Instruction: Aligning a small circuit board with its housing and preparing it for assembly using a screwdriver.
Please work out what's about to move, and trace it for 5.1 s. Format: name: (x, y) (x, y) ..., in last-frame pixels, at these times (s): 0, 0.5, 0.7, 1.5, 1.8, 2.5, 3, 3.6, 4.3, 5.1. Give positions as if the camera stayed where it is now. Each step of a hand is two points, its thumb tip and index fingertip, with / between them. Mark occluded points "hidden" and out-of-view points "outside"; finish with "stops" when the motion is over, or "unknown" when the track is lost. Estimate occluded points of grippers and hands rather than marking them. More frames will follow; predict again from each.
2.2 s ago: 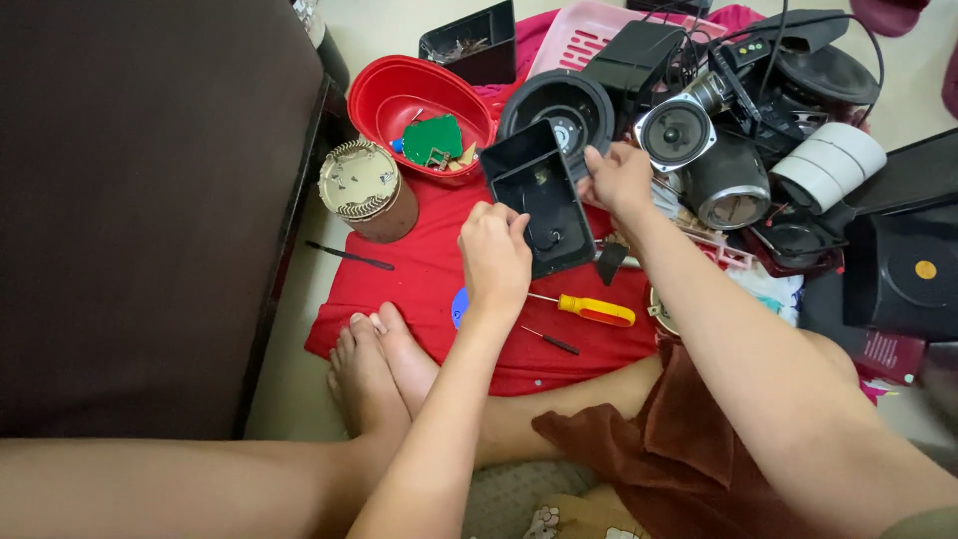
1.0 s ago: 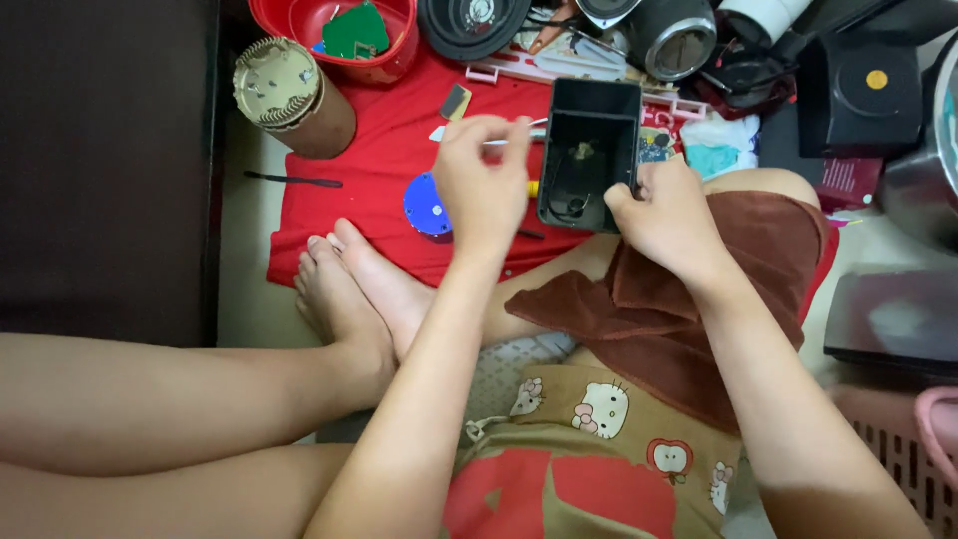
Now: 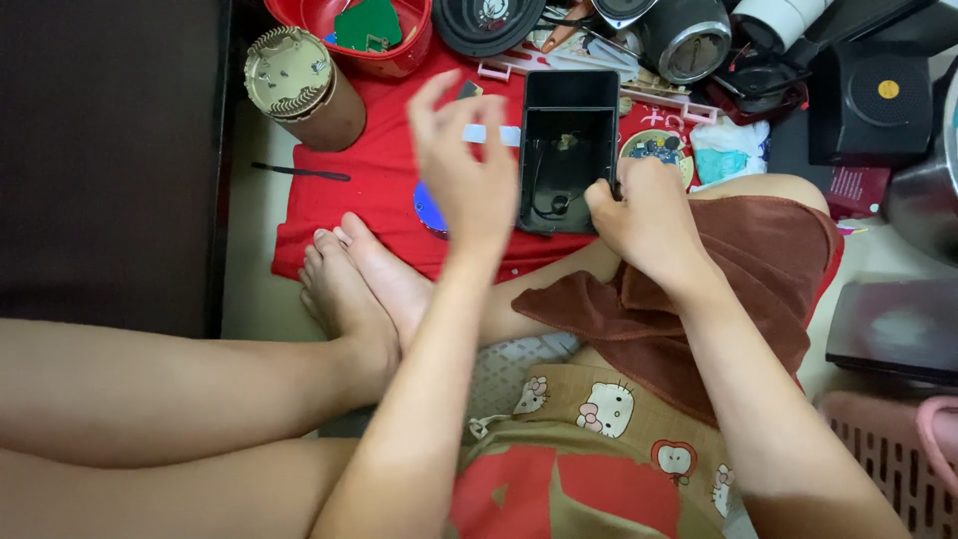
black plastic two-compartment box: (569, 150) (539, 131) (485, 110) (461, 105) stops
small blue cylindrical speaker: (431, 208) (446, 191) (448, 191) (479, 172) (519, 167) (512, 188) (498, 193) (509, 190) (520, 186) (520, 186)
small black precision screwdriver: (527, 224) (527, 224) (527, 224) hidden hidden (573, 178) hidden hidden hidden hidden
left hand: (496, 111)/(499, 102) (474, 238)/(413, 153) (470, 239)/(403, 173) (505, 197)/(446, 148) (548, 193)/(485, 137) (539, 214)/(489, 162) (523, 211)/(478, 167) (518, 219)/(500, 177) (409, 261)/(414, 242) (299, 241)/(322, 201)
right hand: (605, 190)/(622, 211) (580, 149)/(589, 159) (533, 106)/(531, 104) (534, 233)/(542, 218) (533, 217)/(550, 212) (581, 188)/(571, 176) (493, 193)/(489, 195) (474, 207)/(469, 213) (490, 214)/(494, 178) (494, 217)/(489, 184)

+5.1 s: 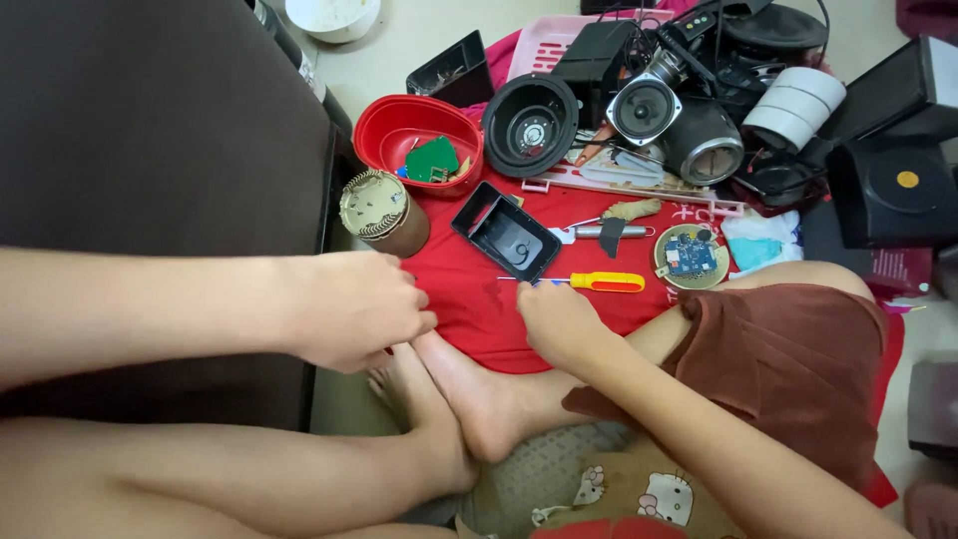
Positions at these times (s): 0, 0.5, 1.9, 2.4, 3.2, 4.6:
left hand: (377, 357)/(395, 322) (487, 266)/(482, 258) (360, 310)/(360, 286) (437, 287)/(464, 247) (526, 304)/(527, 293) (499, 311)/(500, 304)
right hand: (535, 319)/(529, 290) (531, 307)/(529, 272) (518, 298)/(521, 293) (517, 307)/(529, 304) (542, 307)/(550, 302) (488, 322)/(490, 308)

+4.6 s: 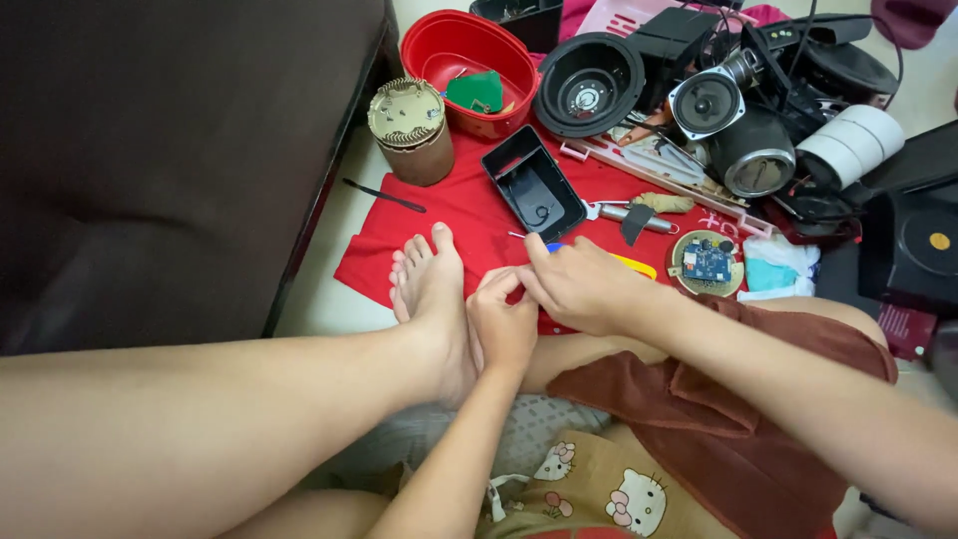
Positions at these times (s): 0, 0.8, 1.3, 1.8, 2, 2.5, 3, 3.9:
small blue cylindrical speaker: (554, 250) (548, 273) (544, 273) (550, 264) (550, 261) (541, 262) stops
right hand: (533, 286)/(538, 271) (544, 280)/(567, 285) (541, 282)/(557, 281) (545, 270)/(581, 289) (543, 270)/(575, 290) (556, 283)/(570, 283) (533, 267)/(571, 285) (532, 260)/(572, 272)

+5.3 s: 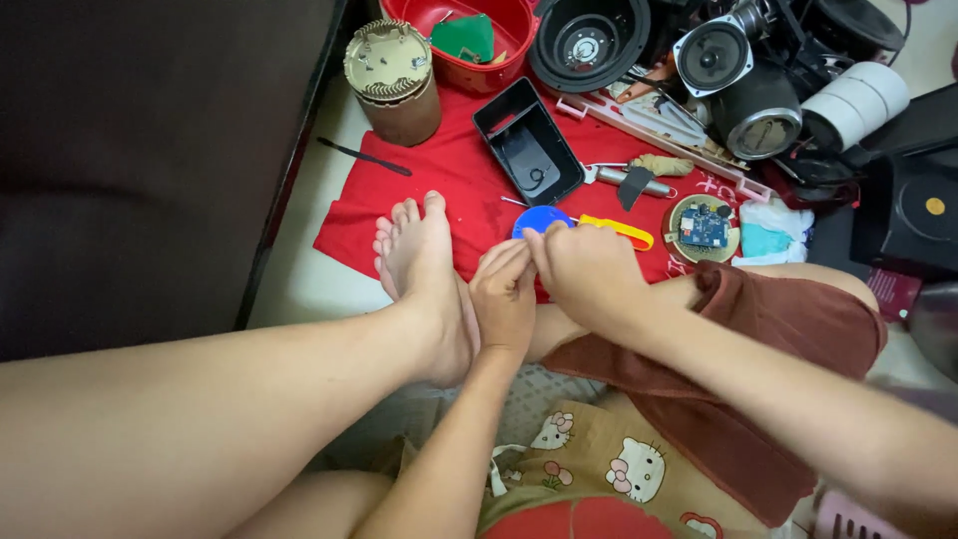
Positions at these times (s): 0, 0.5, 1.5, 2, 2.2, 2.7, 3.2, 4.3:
right hand: (532, 244)/(567, 253) (534, 252)/(546, 249) (526, 246)/(544, 250) (519, 243)/(541, 244) (530, 245)/(556, 250) (546, 252)/(533, 243) (537, 255)/(545, 249) (547, 242)/(544, 238)

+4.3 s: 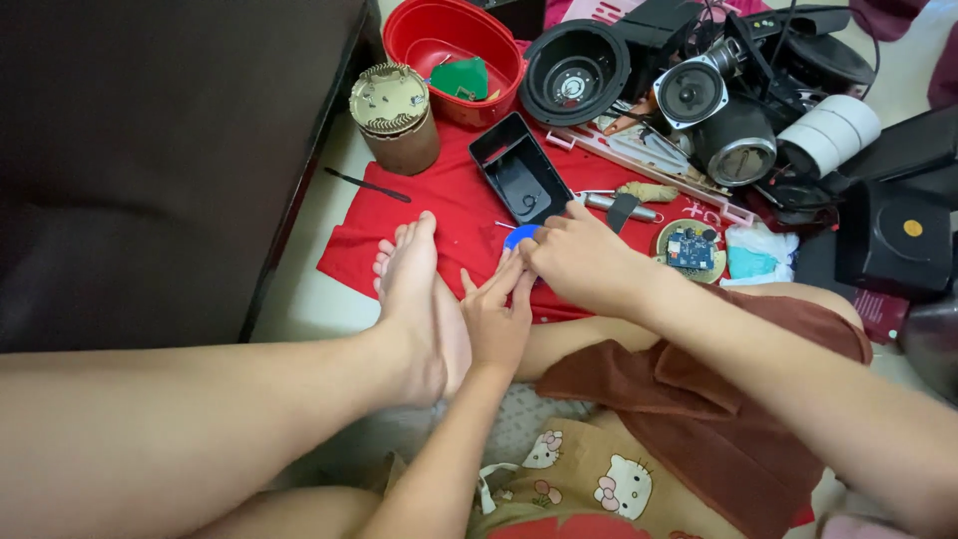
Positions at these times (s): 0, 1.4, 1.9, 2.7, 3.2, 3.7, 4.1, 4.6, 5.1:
right hand: (540, 258)/(538, 254) (519, 265)/(540, 260) (518, 254)/(558, 273) (522, 260)/(553, 267) (541, 263)/(533, 255) (544, 260)/(543, 263) (542, 260)/(549, 254) (542, 254)/(548, 246) (542, 262)/(542, 245)

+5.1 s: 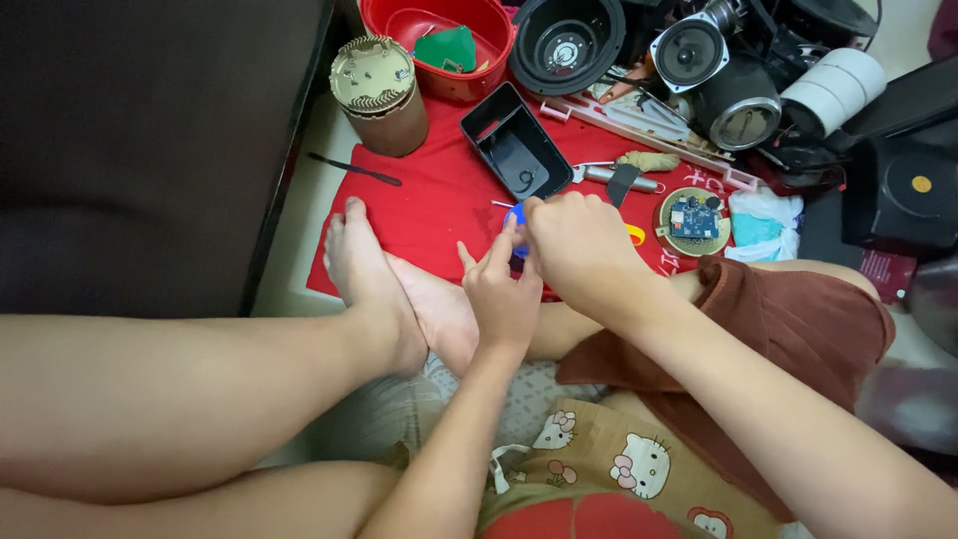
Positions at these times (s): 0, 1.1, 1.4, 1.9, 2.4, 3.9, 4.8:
left hand: (530, 246)/(523, 221) (530, 251)/(526, 228) (534, 250)/(529, 228) (536, 253)/(530, 231) (541, 264)/(519, 229) (474, 198)/(501, 202) (474, 190)/(501, 213)
right hand: (538, 242)/(537, 224) (530, 251)/(523, 233) (541, 246)/(536, 228) (543, 249)/(533, 227) (543, 241)/(537, 234) (585, 268)/(583, 259) (627, 226)/(625, 229)

